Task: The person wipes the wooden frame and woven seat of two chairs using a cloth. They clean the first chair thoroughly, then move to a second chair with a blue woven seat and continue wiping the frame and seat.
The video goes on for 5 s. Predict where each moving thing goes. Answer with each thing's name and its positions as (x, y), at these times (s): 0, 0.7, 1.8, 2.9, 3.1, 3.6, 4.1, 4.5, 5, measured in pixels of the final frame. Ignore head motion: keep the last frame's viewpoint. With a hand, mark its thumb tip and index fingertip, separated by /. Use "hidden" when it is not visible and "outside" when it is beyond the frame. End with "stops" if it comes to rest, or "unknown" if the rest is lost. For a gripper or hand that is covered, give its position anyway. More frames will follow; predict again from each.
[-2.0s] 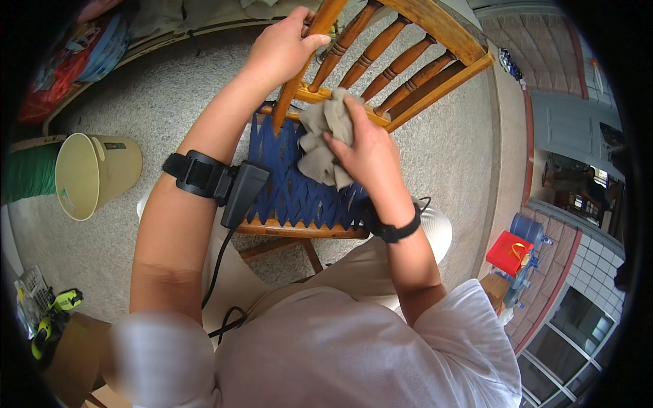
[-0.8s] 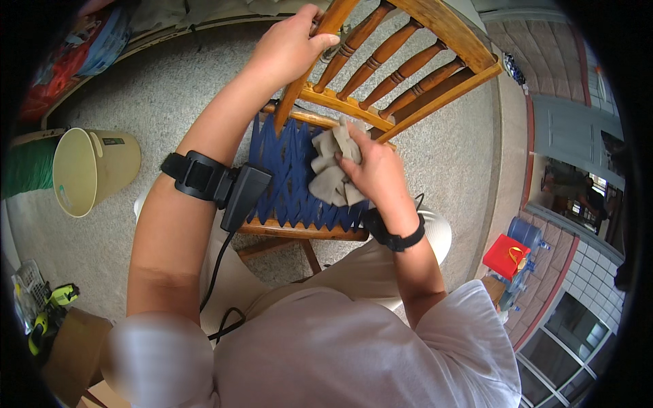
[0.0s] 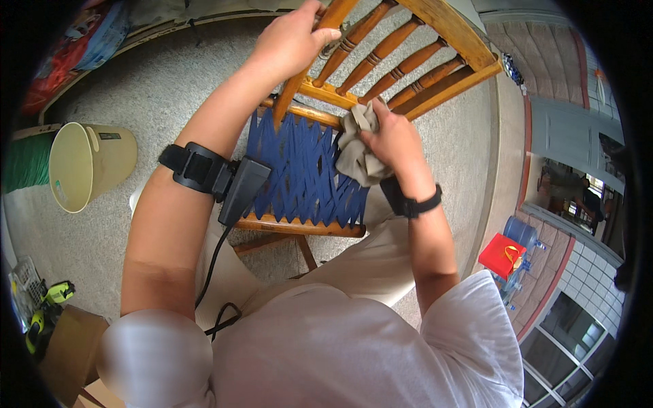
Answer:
grey-beige cloth: (358, 145) (384, 150) (381, 169) (410, 120) (406, 84) (311, 88) (312, 139) (299, 144) (307, 154)
right hand: (364, 134)/(373, 102) (390, 143)/(410, 115) (392, 149)/(397, 124) (425, 118)/(443, 96) (410, 93)/(419, 68) (325, 102)/(325, 75) (314, 137)/(312, 120) (298, 121)/(302, 109) (303, 119)/(301, 110)

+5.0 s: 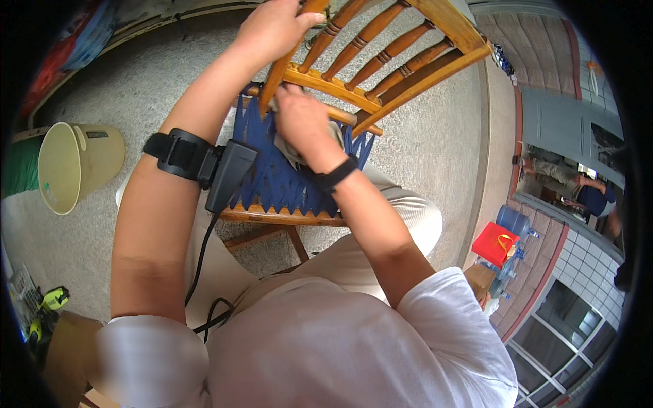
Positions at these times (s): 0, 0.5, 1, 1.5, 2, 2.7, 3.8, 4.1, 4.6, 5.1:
grey-beige cloth: (294, 143) (326, 147) (331, 168) (325, 160) (361, 140) (353, 139) (277, 139) (270, 139) (246, 124) (336, 155)
right hand: (289, 108)/(287, 99) (340, 125)/(347, 112) (340, 151)/(345, 131) (338, 149)/(350, 122) (377, 136)/(390, 106) (366, 124)/(382, 103) (277, 121)/(282, 89) (280, 126)/(276, 105) (255, 129)/(253, 97) (347, 142)/(346, 130)

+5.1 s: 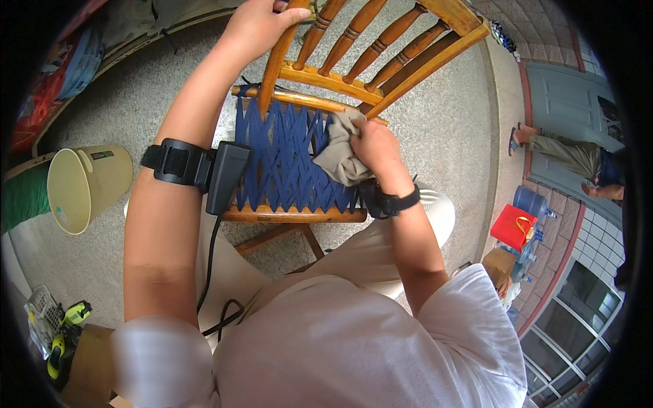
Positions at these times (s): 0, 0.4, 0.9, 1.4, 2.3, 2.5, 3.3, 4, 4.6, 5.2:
grey-beige cloth: (341, 149) (309, 125) (260, 210) (364, 113) outside (282, 69) (335, 48) (335, 30) (324, 40) (383, 12)
left hand: (302, 14)/(298, 0) (302, 11)/outside (301, 9)/outside (300, 23)/outside outside outside (294, 19)/outside (295, 12)/(295, 5) (296, 17)/(292, 8) (300, 23)/(291, 5)
right hand: (351, 135)/(349, 123) (323, 118)/(320, 96) (265, 220)/(251, 210) (383, 118)/(393, 92) (311, 7)/outside (283, 86)/(271, 66) (335, 71)/(322, 51) (341, 52)/(330, 23) (335, 63)/(327, 17) (398, 34)/outside

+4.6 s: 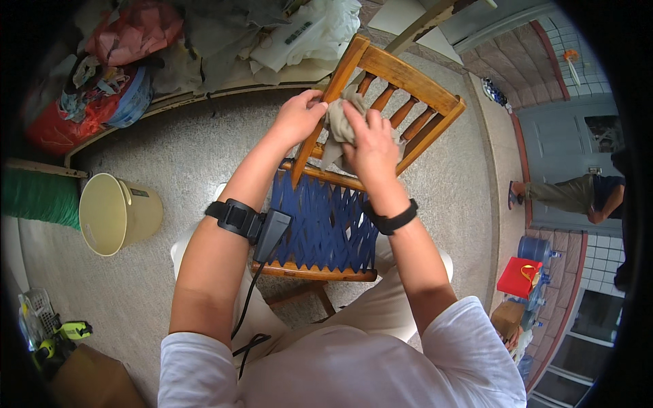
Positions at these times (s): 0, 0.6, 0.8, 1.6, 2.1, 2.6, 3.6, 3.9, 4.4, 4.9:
wooden chair with blue woven seat: (343, 182) (345, 181) (345, 180) (346, 181) (343, 181) (342, 182) (320, 249) (277, 298) (263, 296) (258, 289)
grey-beige cloth: (345, 128) (388, 104) (377, 115) (391, 151) (400, 200) (408, 180) (368, 308) (323, 317) (125, 185) (267, 213)
left hand: (323, 105)/(319, 95) (326, 110)/(318, 92) (328, 120)/(319, 93) (324, 122)/(315, 92) (322, 120)/(314, 90) (321, 123)/(313, 100) (286, 260)/(197, 145) (192, 337)/(110, 228) (188, 341)/(108, 226) (200, 373)/(93, 248)
right hand: (352, 146)/(348, 109) (400, 121)/(400, 87) (389, 129)/(384, 105) (405, 162)/(404, 140) (413, 192)/(423, 164) (426, 163)/(419, 150) (365, 326)/(371, 277) (319, 323)/(310, 294) (154, 220)/(110, 160) (262, 189)/(255, 175)

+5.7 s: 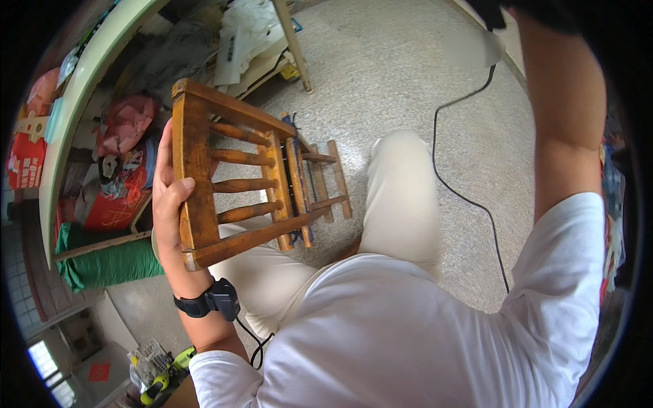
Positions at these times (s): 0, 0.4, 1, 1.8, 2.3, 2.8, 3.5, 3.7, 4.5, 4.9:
wooden chair with blue woven seat: (260, 171) (254, 181) (245, 192) (249, 193) (249, 189) (238, 195) (247, 188) (254, 190) (248, 207) (247, 204)
grey-beige cloth: hidden hidden (168, 144) (186, 127) (169, 141) (246, 154) (246, 138) (158, 122) (236, 157) (219, 156)
left hand: (189, 177)/(179, 120) (184, 166)/(177, 124) (153, 191)/(172, 159) (170, 200)/(166, 168) (176, 201)/(165, 165) (172, 224)/(166, 176) (189, 211)/(178, 163) (197, 208)/(185, 161) (187, 235)/(175, 191) (188, 239)/(175, 192)

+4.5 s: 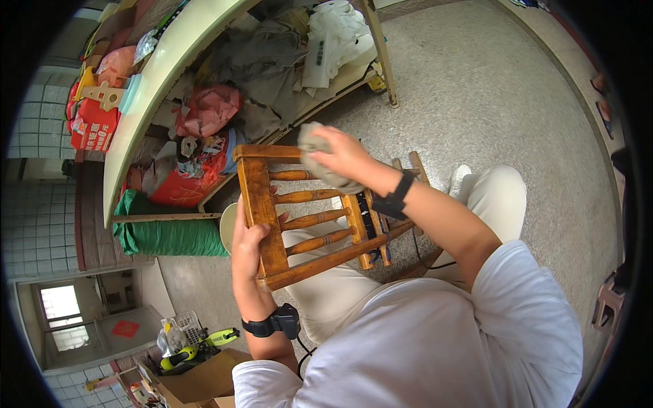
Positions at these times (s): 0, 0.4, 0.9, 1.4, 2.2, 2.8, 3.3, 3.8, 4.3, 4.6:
grey-beige cloth: (321, 161) (305, 158) (347, 165) (355, 177) (282, 188) (264, 171) (274, 144) (283, 204) (389, 234) (331, 249)
left hand: (264, 228)/(257, 184) (264, 231)/(258, 185) (263, 227)/(257, 187) (261, 208)/(260, 185) (236, 202)/(266, 179) (234, 197)/(255, 178) (237, 194)/(256, 174) (239, 191)/(259, 166) (232, 191)/(251, 166) (235, 188)/(253, 164)
right hand: (312, 158)/(310, 139) (293, 152)/(290, 135) (334, 156)/(330, 142) (348, 189)/(346, 173) (295, 221)/(280, 194) (257, 174)/(248, 151) (270, 141)/(263, 121) (278, 219)/(259, 195) (387, 248)/(377, 229) (339, 264)/(331, 241)

